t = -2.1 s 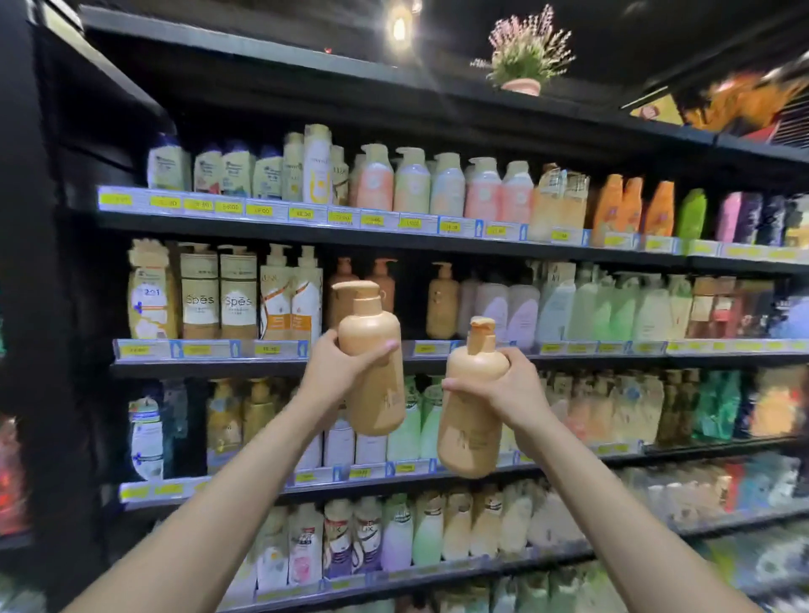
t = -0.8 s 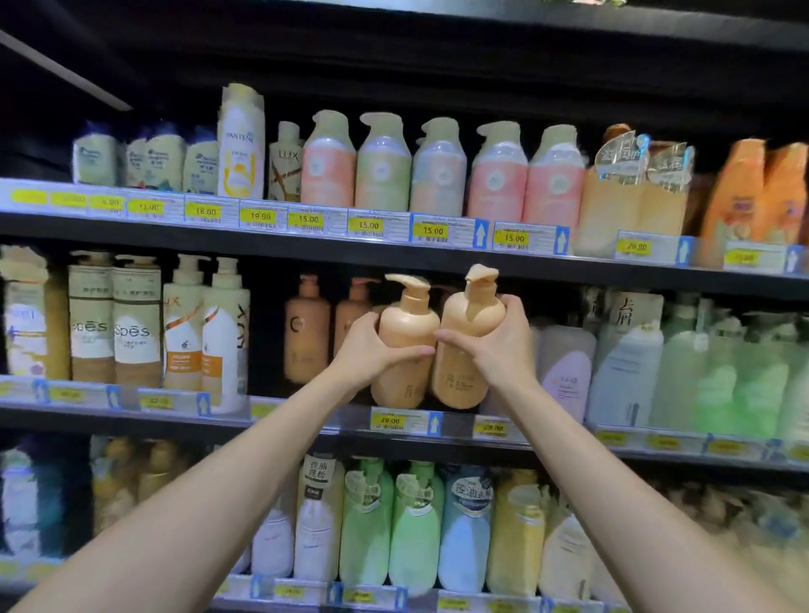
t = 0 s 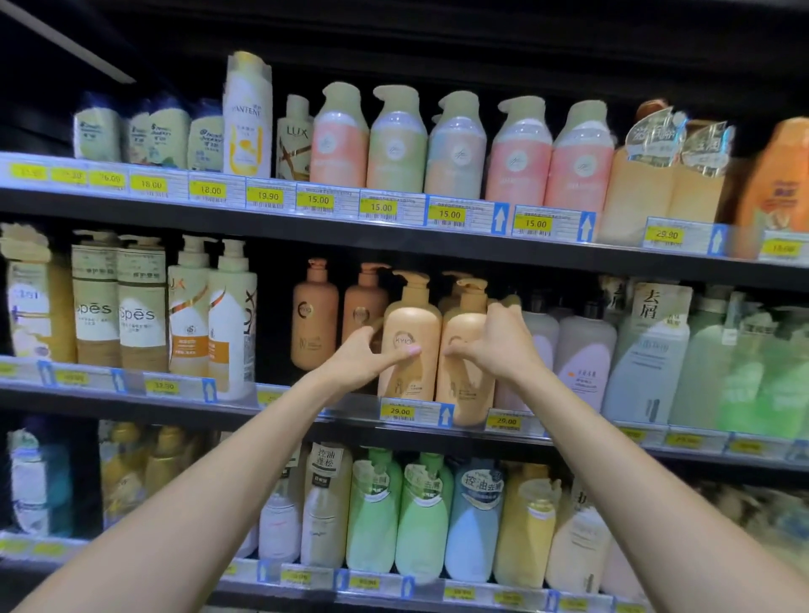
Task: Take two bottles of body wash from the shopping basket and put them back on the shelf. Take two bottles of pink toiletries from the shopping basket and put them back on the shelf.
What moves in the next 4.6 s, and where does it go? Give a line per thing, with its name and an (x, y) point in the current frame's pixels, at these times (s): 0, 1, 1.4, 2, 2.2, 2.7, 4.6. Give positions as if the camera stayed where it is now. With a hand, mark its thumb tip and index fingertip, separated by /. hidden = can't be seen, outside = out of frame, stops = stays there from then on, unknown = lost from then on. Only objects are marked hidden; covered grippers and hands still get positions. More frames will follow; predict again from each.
left hand: (419, 348)/(388, 330) (414, 377)/(378, 324) (348, 466)/(334, 390) outside outside outside outside
right hand: (442, 345)/(480, 324) (471, 366)/(485, 325) (406, 505)/(447, 402) outside outside outside outside

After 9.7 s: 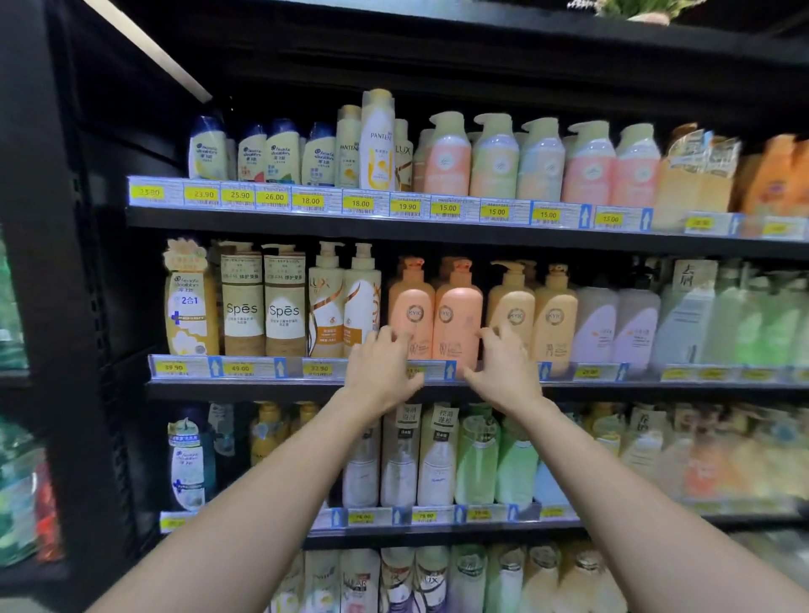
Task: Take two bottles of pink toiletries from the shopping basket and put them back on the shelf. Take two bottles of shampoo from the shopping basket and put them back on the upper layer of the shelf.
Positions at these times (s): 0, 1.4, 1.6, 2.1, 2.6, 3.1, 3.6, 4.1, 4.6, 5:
white Lux shampoo bottle: hidden outside outside outside outside outside outside outside outside (272, 530)
Head & Shoulders bottle with dark blue label: hidden outside outside outside outside outside outside outside outside (336, 517)
left hand: (422, 370)/(408, 330) outside outside outside outside outside outside outside outside (294, 520)/(283, 494)
right hand: (461, 365)/(479, 336) outside outside outside outside outside outside outside outside (325, 530)/(341, 495)

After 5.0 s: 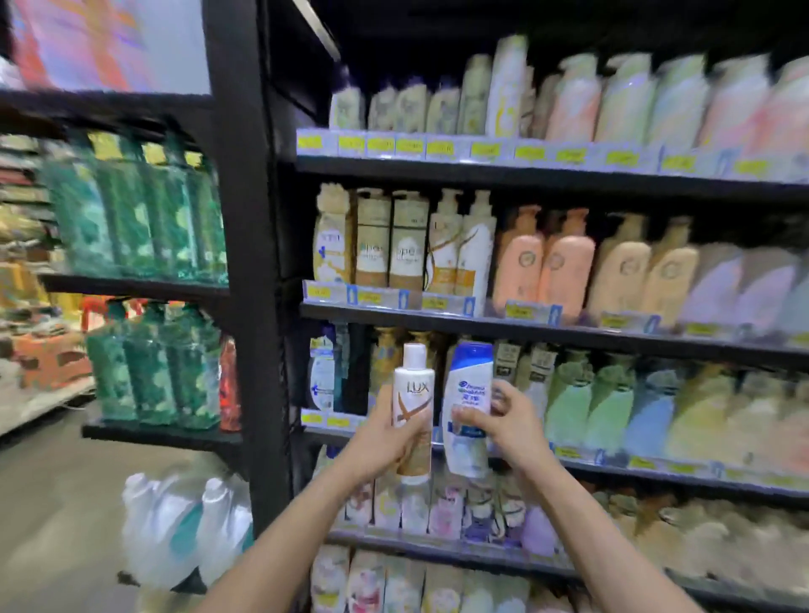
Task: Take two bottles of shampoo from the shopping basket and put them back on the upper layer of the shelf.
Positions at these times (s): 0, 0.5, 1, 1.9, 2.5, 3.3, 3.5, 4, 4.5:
white Lux shampoo bottle: (413, 413) (478, 209) (550, 41) (546, 102) (543, 103) (532, 85) stops
Head & Shoulders bottle with dark blue label: (466, 408) (554, 215) (613, 165) (583, 164) (585, 171) (488, 96) (443, 73) (430, 92) (432, 99)
left hand: (430, 408)/(418, 391) (502, 199)/(488, 189) (573, 27)/(547, 32) (553, 108)/(532, 84) (530, 119)/(533, 84) (469, 95)/(469, 86) (442, 92)/(439, 65) (438, 111)/(424, 96) (438, 121)/(433, 109)
right hand: (454, 419)/(467, 396) (535, 213)/(552, 195) (594, 164)/(608, 147) (569, 160)/(579, 149) (571, 167)/(583, 156) (472, 101)/(485, 84) (427, 77)/(445, 58) (458, 89)/(474, 76) (465, 129)/(465, 116)

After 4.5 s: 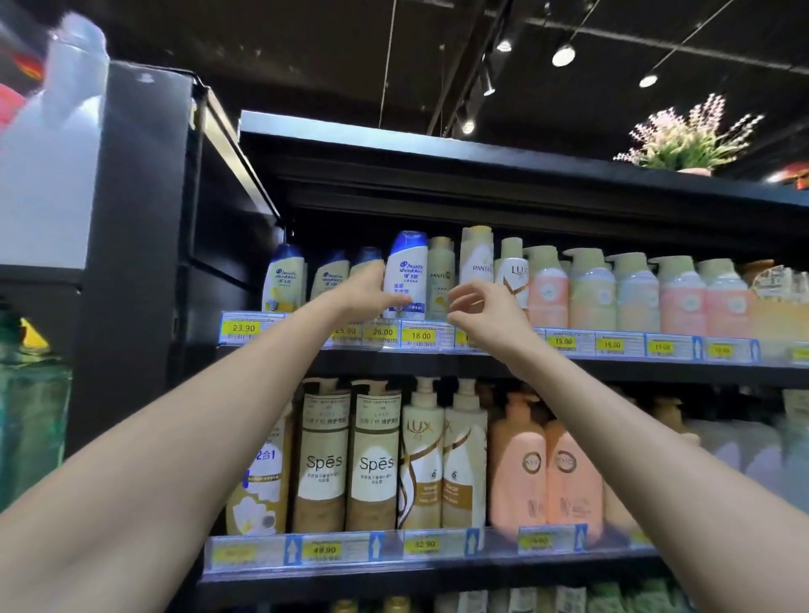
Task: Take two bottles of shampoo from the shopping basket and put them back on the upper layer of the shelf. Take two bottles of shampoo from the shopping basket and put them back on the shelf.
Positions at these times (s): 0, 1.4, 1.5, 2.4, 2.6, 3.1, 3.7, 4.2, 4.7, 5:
Head & Shoulders bottle with dark blue label: (404, 276) hidden hidden hidden hidden hidden hidden hidden (441, 281) (441, 281)
Head & Shoulders bottle with almond picture: hidden hidden hidden hidden hidden hidden outside outside outside (599, 547)
left hand: (412, 299)/(402, 284) outside outside unknown
right hand: (451, 312)/(447, 296) outside outside unknown

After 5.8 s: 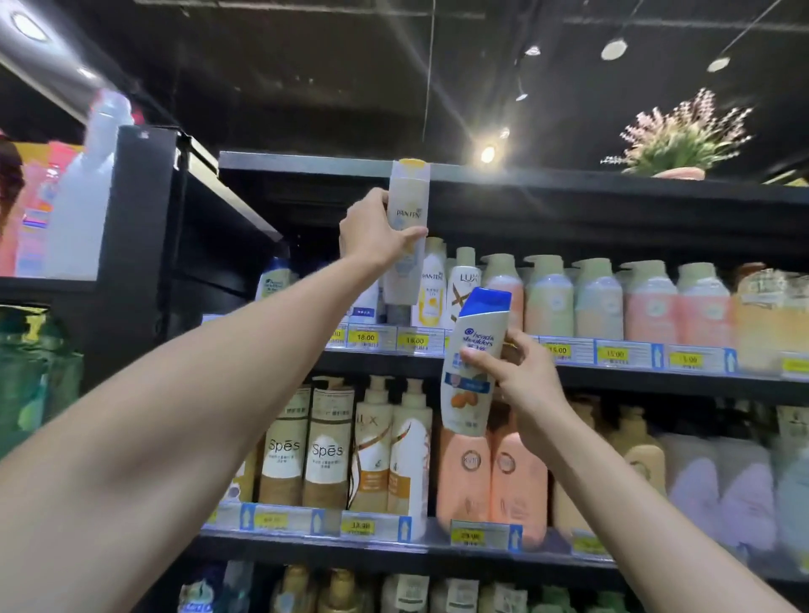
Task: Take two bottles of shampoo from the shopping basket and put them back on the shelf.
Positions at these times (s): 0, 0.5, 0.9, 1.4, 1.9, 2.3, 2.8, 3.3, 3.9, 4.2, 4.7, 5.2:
white Pantene shampoo bottle: (406, 233) (396, 263) (403, 273) (396, 276) (379, 271) (379, 271) (379, 271) (379, 271) (379, 271) (379, 271) (379, 271) hidden
Head & Shoulders bottle with almond picture: (474, 361) (452, 334) (446, 336) (433, 347) (432, 345) (418, 341) (333, 270) (293, 257) (317, 283) (319, 281) (309, 286) hidden
left hand: (429, 227)/(395, 206) (417, 265)/(381, 243) (413, 281)/(389, 252) (407, 281)/(381, 257) (385, 285)/(340, 254) (360, 290)/(343, 265) (324, 287)/(324, 259) (311, 263)/(299, 246) (335, 299)/(327, 293) (335, 294)/(316, 279) (322, 396)/(315, 334) outside
right hand: (463, 350)/(474, 334) (445, 321)/(454, 308) (438, 322)/(449, 308) (426, 331)/(439, 318) (426, 329)/(437, 316) (412, 327)/(424, 315) (324, 263)/(342, 251) (345, 265)/(364, 245) (389, 329)/(393, 312) (393, 335)/(392, 316) (412, 447)/(435, 392) outside

